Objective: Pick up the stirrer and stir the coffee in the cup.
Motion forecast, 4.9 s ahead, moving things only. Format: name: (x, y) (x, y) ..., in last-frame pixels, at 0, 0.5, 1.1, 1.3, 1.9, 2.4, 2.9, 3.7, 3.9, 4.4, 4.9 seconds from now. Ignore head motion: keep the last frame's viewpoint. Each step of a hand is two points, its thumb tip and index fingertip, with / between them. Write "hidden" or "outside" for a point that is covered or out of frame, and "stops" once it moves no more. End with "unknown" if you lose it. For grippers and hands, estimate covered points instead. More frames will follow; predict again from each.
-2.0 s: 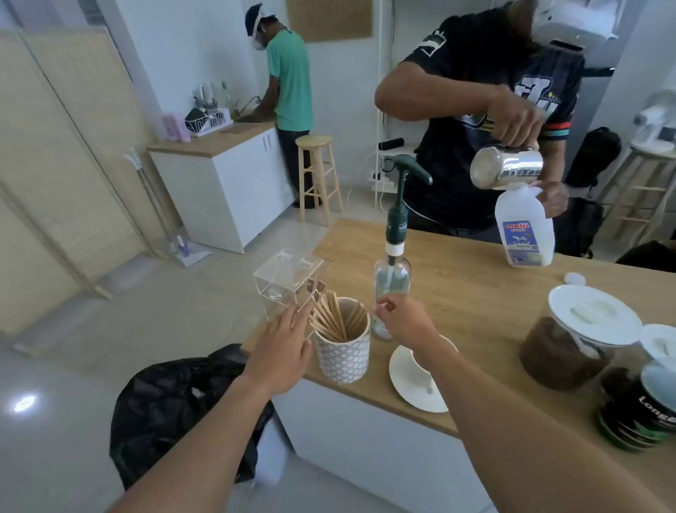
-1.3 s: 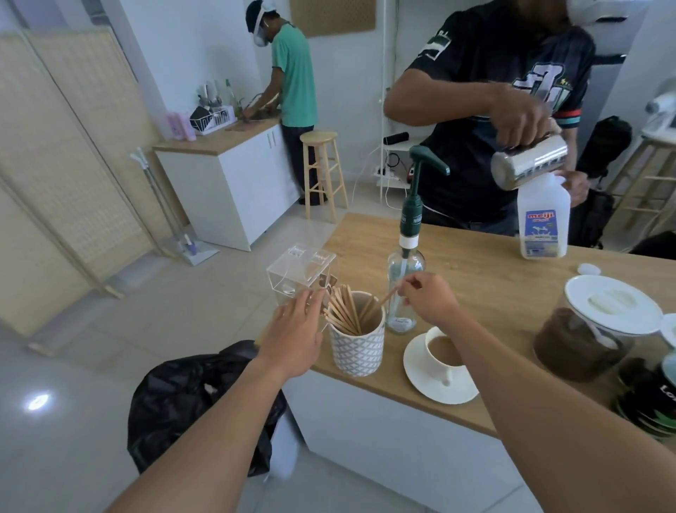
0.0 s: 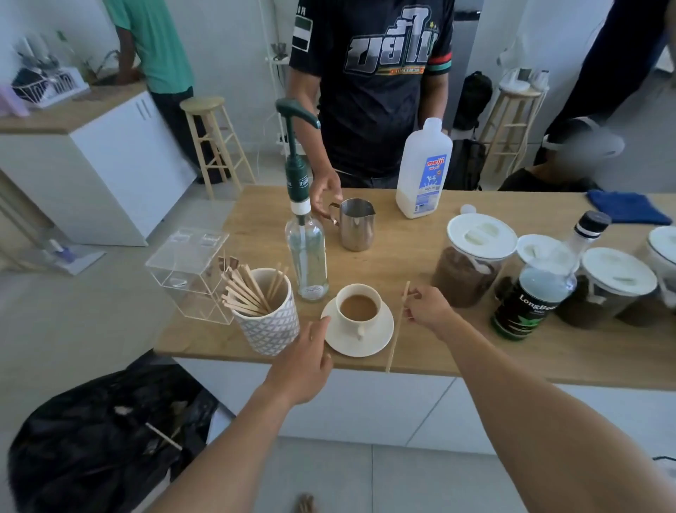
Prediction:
wooden stirrer: (398, 326) (380, 323) stops
white coffee cup: (358, 310) (358, 310) (358, 310) (358, 310) (358, 310) (358, 309) (359, 308) (369, 237) (365, 211) (341, 184) (339, 174)
left hand: (327, 350)/(328, 313) (324, 349)/(326, 323) (326, 347)/(331, 334) (327, 347)/(331, 334) (330, 334)/(319, 300) (347, 332)/(336, 289) (358, 331)/(347, 299) (363, 262)/(360, 226) (356, 239)/(354, 199) (304, 150)/(296, 157) (317, 66)/(302, 80)
right hand: (412, 302)/(402, 304) (389, 302)/(379, 302) (379, 299)/(375, 297) (380, 298)/(377, 297) (389, 310)/(394, 310) (376, 333)/(375, 298) (360, 331)/(363, 299) (369, 268)/(380, 222) (359, 244)/(374, 192) (332, 211)/(351, 162) (327, 202)/(351, 153)

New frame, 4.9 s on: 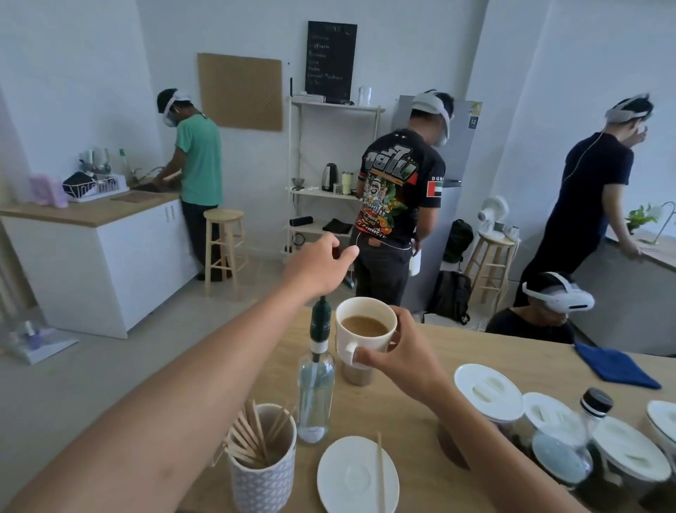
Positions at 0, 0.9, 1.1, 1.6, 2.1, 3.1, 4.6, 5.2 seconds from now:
white coffee cup: (365, 331) (361, 313) (359, 313) (358, 319) (356, 320) (353, 320) (387, 394) (377, 437)
left hand: (355, 243)/(339, 246) (334, 259)/(329, 279) (332, 259)/(328, 278) (333, 257)/(331, 280) (332, 253)/(326, 277) (334, 249)/(328, 275) (382, 430)/(377, 368) (372, 472)/(370, 418)
right hand: (353, 357)/(376, 312) (345, 332)/(371, 295) (342, 332)/(368, 296) (340, 336)/(369, 300) (338, 336)/(368, 301) (334, 340)/(365, 304) (376, 430)/(391, 372) (374, 478)/(381, 416)

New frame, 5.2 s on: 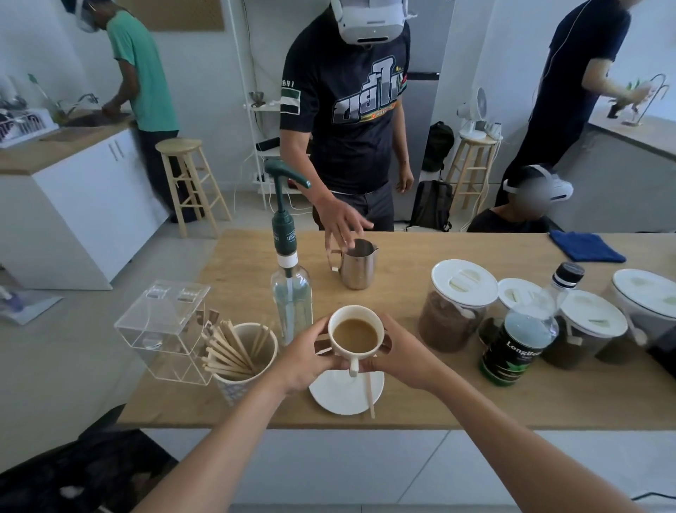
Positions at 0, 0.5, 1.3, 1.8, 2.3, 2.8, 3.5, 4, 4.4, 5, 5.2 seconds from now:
wooden stirrer: (370, 389) (370, 389) (370, 389) (370, 389) (370, 389) (370, 389) (358, 378) (365, 373) (338, 347) stops
white coffee cup: (356, 336) (347, 352) (348, 362) (345, 365) stops
left hand: (354, 367)/(348, 321) (352, 379)/(341, 335) (352, 387)/(344, 348) (347, 392)/(336, 352) (334, 392)/(326, 349) (317, 384)/(308, 361) (320, 389)/(311, 373) stops
right hand: (354, 371)/(358, 318) (345, 381)/(348, 333) (351, 389)/(357, 338) (345, 391)/(349, 343) (351, 392)/(359, 341) (385, 397)/(377, 376) (384, 421)/(370, 410) (389, 378)/(390, 380) (387, 333)/(382, 336) (385, 332)/(377, 341) (390, 329)/(380, 340)

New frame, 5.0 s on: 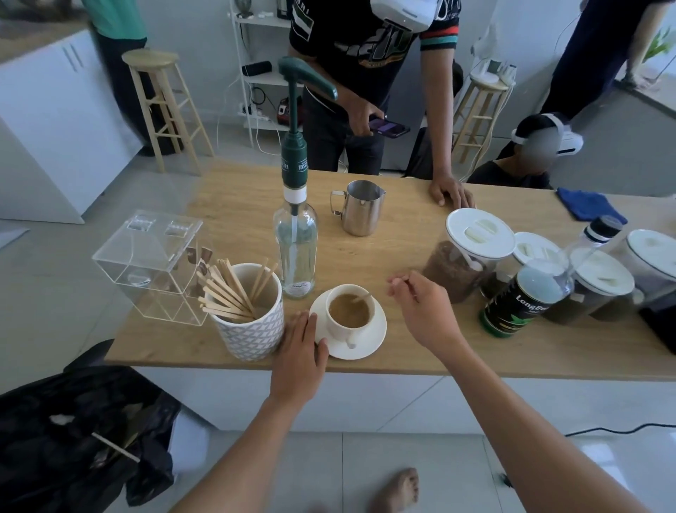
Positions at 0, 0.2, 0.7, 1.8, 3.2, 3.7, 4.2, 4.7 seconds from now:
wooden stirrer: (377, 291) (376, 287) (376, 288) (353, 293) (370, 295) (375, 289) (366, 277) (378, 290)
right hand: (399, 280)/(390, 289) (405, 277)/(393, 288) (408, 277)/(399, 292) (387, 288)/(377, 300) (407, 282)/(393, 292) (405, 276)/(392, 288) (379, 281)/(371, 288) (391, 283)/(382, 294)

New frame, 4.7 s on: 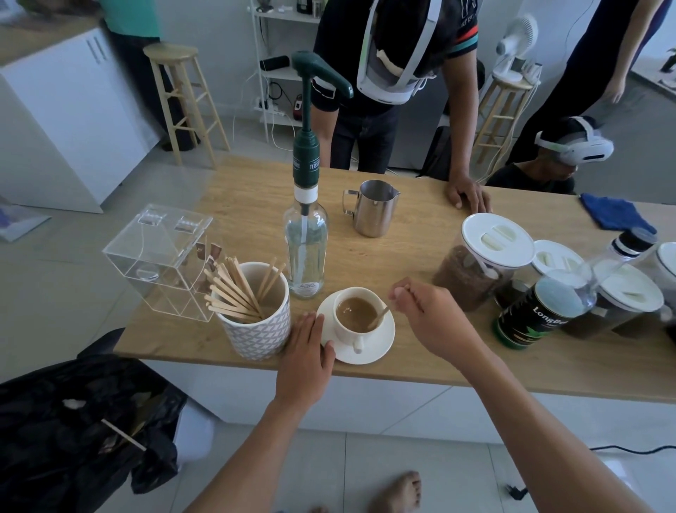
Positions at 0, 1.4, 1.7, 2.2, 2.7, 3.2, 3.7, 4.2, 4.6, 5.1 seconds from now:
wooden stirrer: (387, 310) (392, 301) (393, 303) (379, 303) (385, 293) (388, 307) (381, 289) (371, 309) (376, 311) (382, 297)
right hand: (401, 289)/(390, 300) (407, 280)/(398, 291) (407, 281)/(399, 295) (396, 285)/(385, 294) (403, 280)/(391, 286) (405, 290)/(394, 302) (398, 280)/(386, 285) (391, 293)/(381, 305) (395, 293)/(383, 304) (403, 289)/(389, 293)

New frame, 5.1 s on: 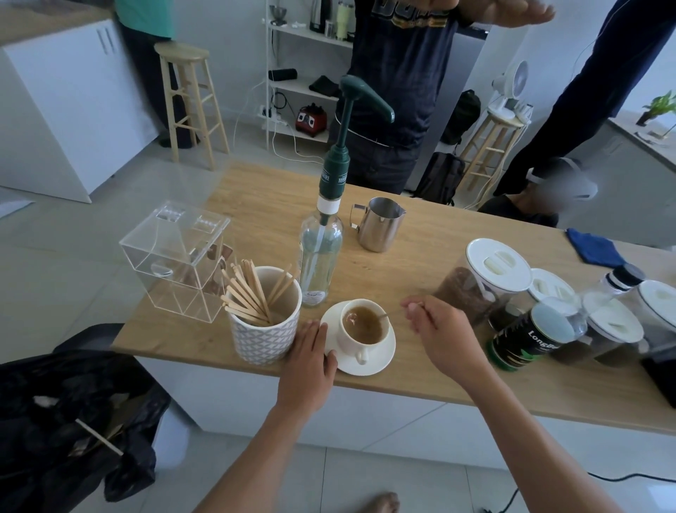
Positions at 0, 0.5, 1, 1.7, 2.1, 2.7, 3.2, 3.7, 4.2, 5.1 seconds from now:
wooden stirrer: (393, 311) (390, 332) (401, 320) (389, 340) (392, 346) (384, 351) (379, 363) (378, 371) (398, 377) (394, 389)
left hand: (330, 350)/(323, 327) (331, 351)/(324, 329) (331, 349)/(324, 327) (330, 349)/(323, 327) (332, 350)/(322, 327) (328, 374)/(311, 339) (336, 395)/(317, 352) (329, 412)/(312, 365) (330, 422)/(313, 374) (315, 447)/(297, 398)
right hand: (415, 304)/(401, 308) (414, 326)/(400, 336) (423, 321)/(410, 329) (418, 342)/(402, 342) (417, 352)/(400, 350) (414, 385)/(392, 376) (400, 406)/(383, 396) (390, 413)/(377, 398) (404, 406)/(390, 391) (403, 407)/(383, 411)

